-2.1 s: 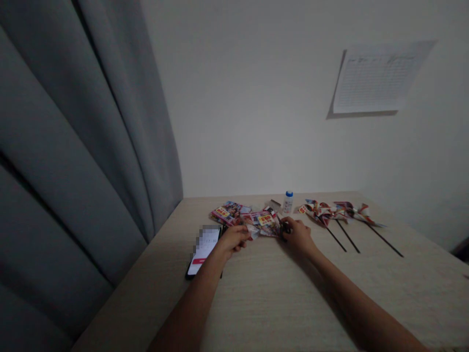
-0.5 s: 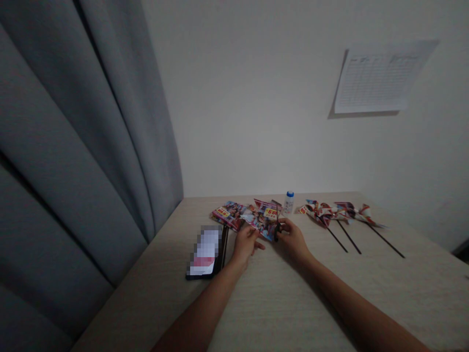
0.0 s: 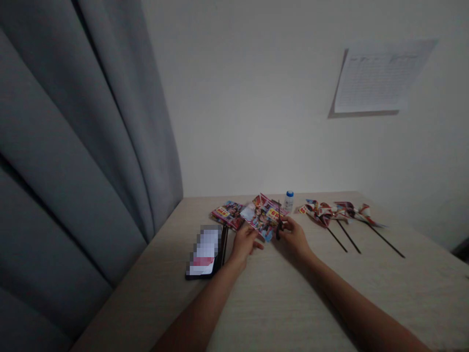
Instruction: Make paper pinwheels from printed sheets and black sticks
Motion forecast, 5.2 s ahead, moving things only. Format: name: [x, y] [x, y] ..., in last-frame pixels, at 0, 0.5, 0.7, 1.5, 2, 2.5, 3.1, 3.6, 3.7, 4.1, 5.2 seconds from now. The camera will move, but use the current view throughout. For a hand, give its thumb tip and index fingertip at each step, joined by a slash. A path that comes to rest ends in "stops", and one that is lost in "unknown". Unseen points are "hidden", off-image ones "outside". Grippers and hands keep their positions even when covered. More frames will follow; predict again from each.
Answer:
printed paper square: [261, 215] [261, 215] [260, 213] [245, 209] [240, 209] [239, 205] stops
black-handled scissors: hidden [279, 223] [279, 223] [274, 237] [269, 239] [269, 244] stops
left hand: [262, 229]/[259, 232] [265, 234]/[261, 235] [265, 234]/[261, 233] [253, 224]/[249, 227] [250, 223]/[246, 225] [249, 222]/[245, 223] stops

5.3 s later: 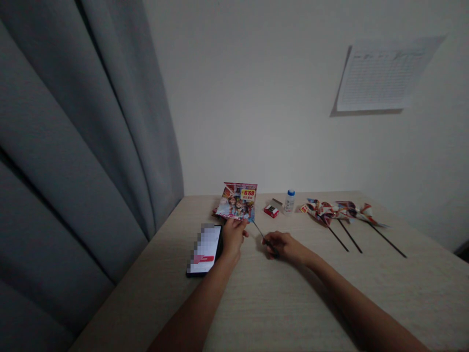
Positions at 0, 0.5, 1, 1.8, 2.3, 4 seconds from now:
printed paper square: [237, 200] [243, 201] [243, 202] [242, 202] [246, 202] [249, 205]
left hand: [250, 219]/[244, 220] [253, 220]/[248, 221] [253, 220]/[248, 221] [253, 220]/[248, 221] [256, 222]/[249, 223] [258, 223]/[250, 227]

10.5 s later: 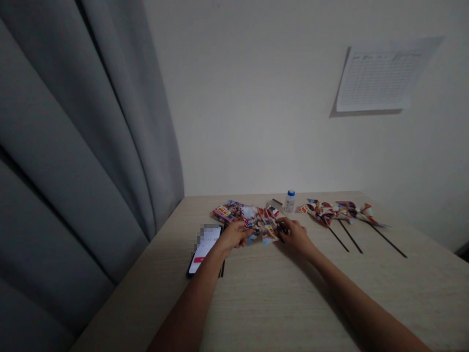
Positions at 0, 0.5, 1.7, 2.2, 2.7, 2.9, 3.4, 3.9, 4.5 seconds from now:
printed paper square: [260, 224] [262, 223] [261, 217] [260, 215] [249, 208] [245, 206] [240, 204] stops
black-handled scissors: [282, 227] [283, 224] [280, 225] [278, 225] [278, 229] [276, 232] [271, 237] [269, 240] [268, 242]
left hand: [259, 231]/[251, 233] [251, 219]/[248, 226] [264, 229]/[262, 231] [266, 231]/[263, 228] [255, 226]/[254, 223] [253, 223]/[250, 221] [249, 219]/[246, 220] stops
right hand: [280, 232]/[277, 222] [284, 229]/[279, 218] [279, 231]/[276, 218] [277, 232]/[274, 219] [274, 228]/[272, 224] [273, 231]/[270, 227] [269, 239]/[265, 238] [269, 244]/[263, 242] [266, 246]/[262, 246]

